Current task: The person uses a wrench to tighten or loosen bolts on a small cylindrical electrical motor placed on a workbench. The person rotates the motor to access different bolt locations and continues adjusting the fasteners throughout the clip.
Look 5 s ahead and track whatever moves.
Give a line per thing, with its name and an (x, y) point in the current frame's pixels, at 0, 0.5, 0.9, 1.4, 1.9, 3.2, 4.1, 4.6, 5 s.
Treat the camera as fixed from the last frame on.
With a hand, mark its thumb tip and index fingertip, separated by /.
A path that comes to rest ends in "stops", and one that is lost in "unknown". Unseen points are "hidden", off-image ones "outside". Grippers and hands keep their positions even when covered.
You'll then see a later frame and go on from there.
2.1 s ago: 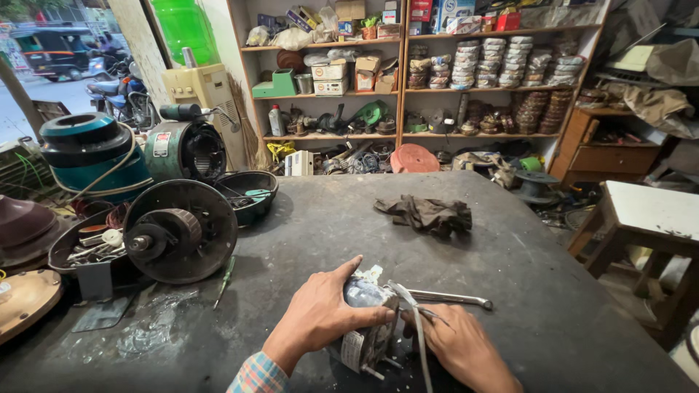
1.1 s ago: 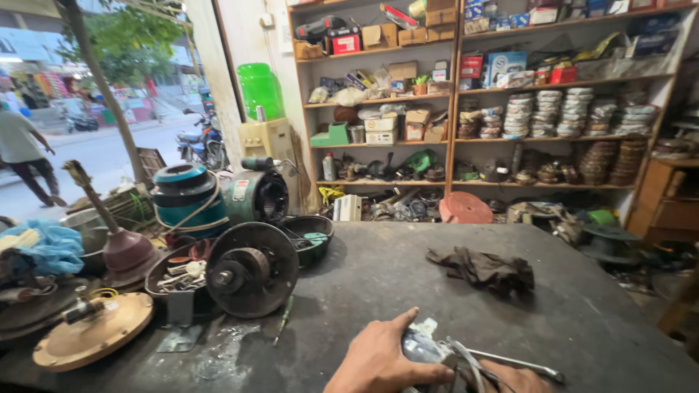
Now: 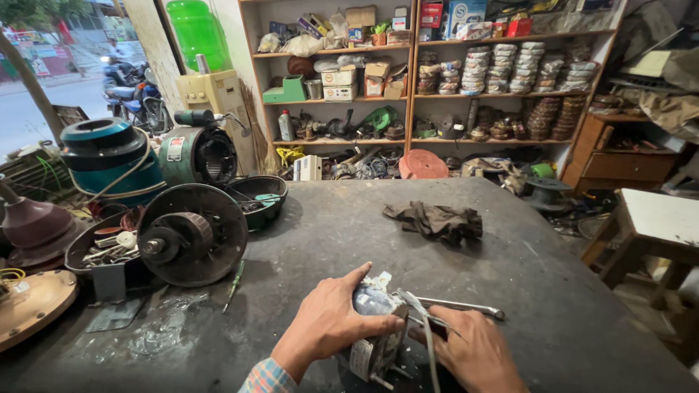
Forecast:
small cylindrical electric motor: (375, 332) (377, 333) (377, 332) (379, 333) (381, 329) (387, 326) (392, 318) stops
silver ring wrench: (453, 305) (453, 305) (453, 305) (453, 305) (453, 305) (441, 263) (487, 258) (524, 262) (524, 271)
left hand: (398, 327)/(362, 266) (399, 327)/(361, 264) (399, 326)/(361, 265) (402, 324)/(362, 264) (409, 313)/(374, 263) (400, 335)/(358, 249) (413, 330)/(369, 242) (410, 323)/(371, 246) (411, 322)/(371, 246)
right hand: (418, 327)/(427, 310) (420, 325)/(435, 311) (423, 321)/(427, 311) (417, 325)/(437, 313) (432, 325)/(440, 313) (441, 277)/(435, 259) (488, 265)/(479, 248) (536, 260)/(506, 261) (532, 269)/(501, 273)

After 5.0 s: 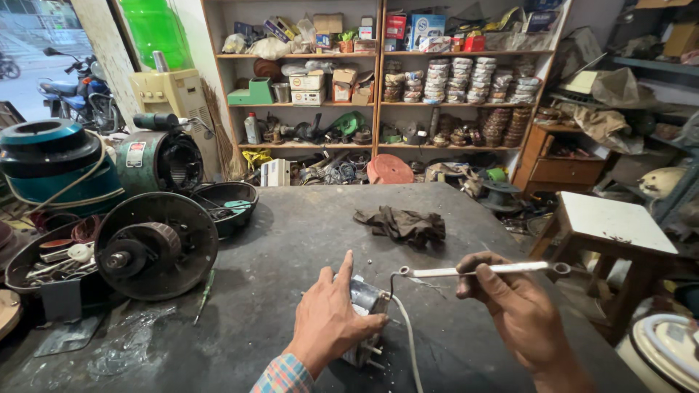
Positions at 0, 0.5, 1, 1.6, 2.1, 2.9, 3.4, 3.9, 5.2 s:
silver ring wrench: (483, 270) (462, 269) (465, 261) (419, 259) (408, 253) (409, 249) (406, 255) (383, 329) (419, 255)
left hand: (383, 323)/(344, 251) (383, 324)/(345, 252) (383, 323)/(345, 253) (383, 324)/(344, 254) (381, 321)/(343, 251) (368, 289)/(344, 256) (364, 279)/(341, 277) (365, 275)/(345, 283) (364, 278)/(342, 288)
right hand: (489, 268)/(463, 272) (475, 256)/(448, 272) (474, 251)/(451, 275) (423, 243)/(414, 259) (401, 246)/(403, 256) (399, 247)/(403, 247) (442, 199)/(421, 239) outside/(374, 380) (459, 205)/(437, 226)

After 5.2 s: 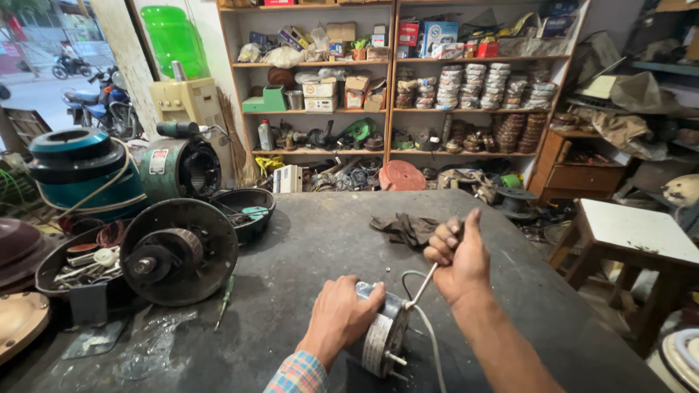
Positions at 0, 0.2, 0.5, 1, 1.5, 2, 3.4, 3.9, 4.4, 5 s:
silver ring wrench: (437, 263) (392, 339) (444, 280) (449, 273) (435, 270) (427, 258) (433, 277) (428, 265) (438, 307) (471, 309)
right hand: (478, 212)/(456, 234) outside/(381, 379) (499, 246)/(463, 276) (501, 226)/(475, 242) (460, 227)/(450, 234) (446, 218)/(427, 227) (456, 242)/(449, 245) (440, 247)/(436, 256) (429, 318)/(436, 318) (423, 302)/(421, 308)

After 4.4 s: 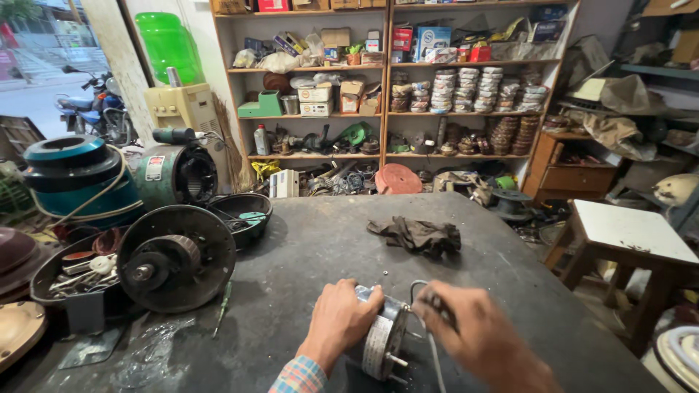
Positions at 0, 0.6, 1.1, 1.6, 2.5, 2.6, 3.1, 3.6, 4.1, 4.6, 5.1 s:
small cylindrical electric motor: (378, 333) (378, 332) (383, 323) (382, 317) (375, 318) (375, 318) (373, 319) (375, 321) (375, 321) (375, 325) (377, 331)
silver ring wrench: (436, 309) (468, 311) (464, 289) (460, 283) (459, 296) (460, 295) (457, 290) (461, 299) (461, 288) (458, 301) (422, 267)
left hand: (379, 291)/(358, 300) (378, 284)/(351, 294) (382, 274)/(356, 285) (383, 266)/(368, 273) (366, 257)/(349, 268) (367, 257)/(348, 268) (364, 260)/(349, 270) (363, 260)/(350, 271) (362, 261)/(351, 271) (362, 265)/(353, 271) (367, 271)/(354, 272)
right hand: (427, 321)/(433, 320) (420, 305)/(419, 311) (411, 294)/(417, 294) (415, 282)/(414, 277) (406, 287)/(413, 283) (407, 284)/(414, 285) (398, 290)/(413, 282) (404, 292)/(414, 284) (405, 292)/(412, 291) (403, 290)/(411, 284) (414, 258)/(411, 257)

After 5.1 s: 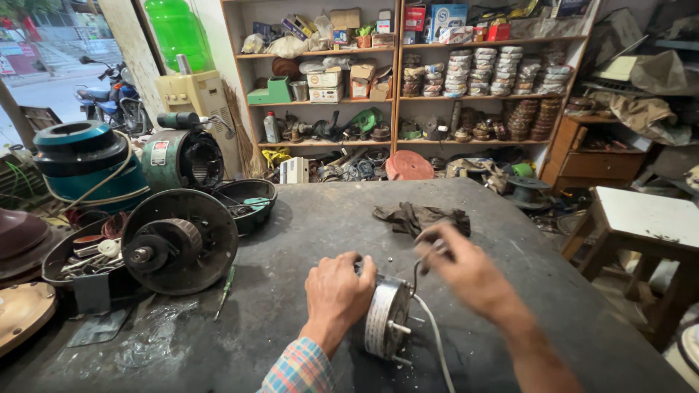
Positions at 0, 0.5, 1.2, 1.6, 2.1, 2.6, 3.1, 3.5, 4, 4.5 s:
silver ring wrench: (428, 254) (453, 271) (427, 263) (410, 326) (463, 340) (460, 270) (445, 252) (454, 342) (446, 272) (440, 256)
left hand: (372, 257)/(358, 258) (404, 338)/(366, 260) (401, 345)/(365, 263) (380, 345)/(373, 259) (391, 360)/(371, 254) (387, 359)/(372, 258) (385, 368)/(374, 265) (382, 367)/(379, 264) (377, 371)/(380, 264) (374, 370)/(379, 266)
right hand: (419, 245)/(418, 244) (492, 220)/(479, 232) (424, 255)/(424, 258) (368, 386)/(376, 377) (439, 341)/(449, 332) (467, 254)/(461, 255) (440, 241)/(435, 236) (447, 343)/(445, 344) (462, 248)/(451, 255) (432, 261)/(427, 267)

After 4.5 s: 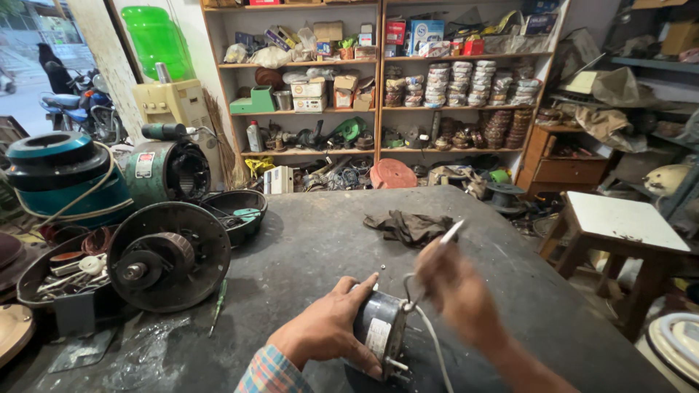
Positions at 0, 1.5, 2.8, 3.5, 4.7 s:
silver ring wrench: (433, 262) (419, 340) (431, 283) (427, 337) (413, 346)
right hand: (425, 267)/(420, 274) (413, 384)/(418, 372) (447, 259)/(436, 266) (418, 390)/(423, 383) outside/(415, 383)

